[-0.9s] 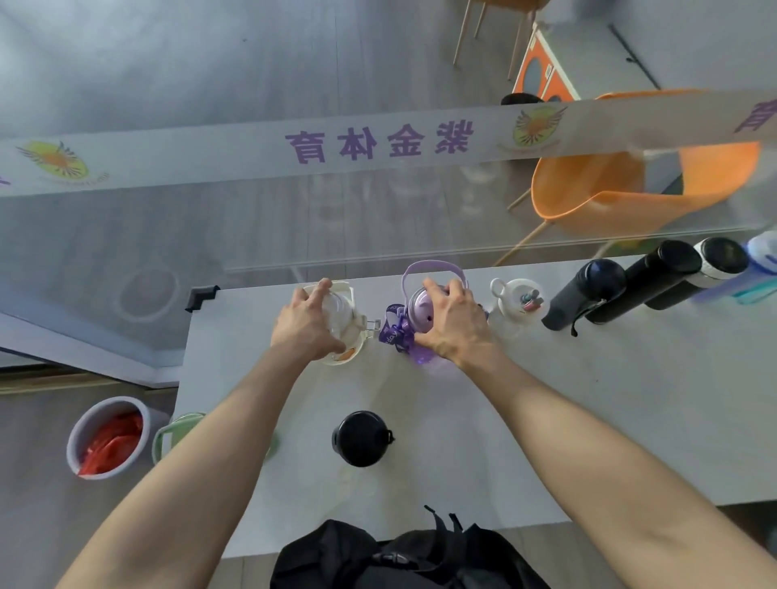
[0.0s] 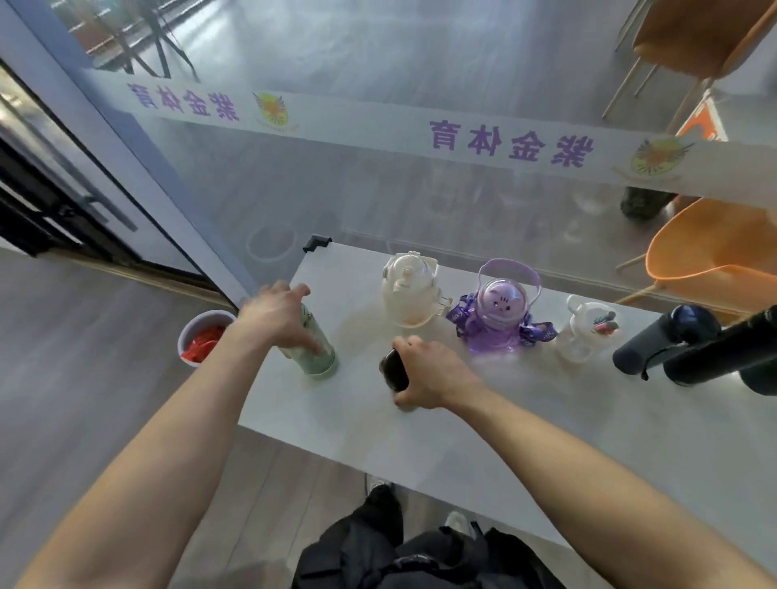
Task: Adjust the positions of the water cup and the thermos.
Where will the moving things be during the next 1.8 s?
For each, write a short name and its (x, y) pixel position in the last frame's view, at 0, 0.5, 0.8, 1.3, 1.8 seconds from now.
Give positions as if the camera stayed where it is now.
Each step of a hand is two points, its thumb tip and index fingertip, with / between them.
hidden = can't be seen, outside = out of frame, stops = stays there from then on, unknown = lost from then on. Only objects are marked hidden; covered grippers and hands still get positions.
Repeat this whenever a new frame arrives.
green translucent water bottle: (306, 342) (299, 302) (300, 269) stops
small black thermos: (398, 376) (351, 297) (347, 284) stops
left hand: (329, 351)/(309, 290) (296, 304)/(294, 268) (297, 270)/(301, 234) (299, 267)/(306, 232) (293, 262)/(312, 230)
right hand: (397, 395)/(404, 358) (341, 304)/(358, 275) (337, 283)/(351, 264) (339, 276)/(357, 256) (334, 277)/(355, 252)

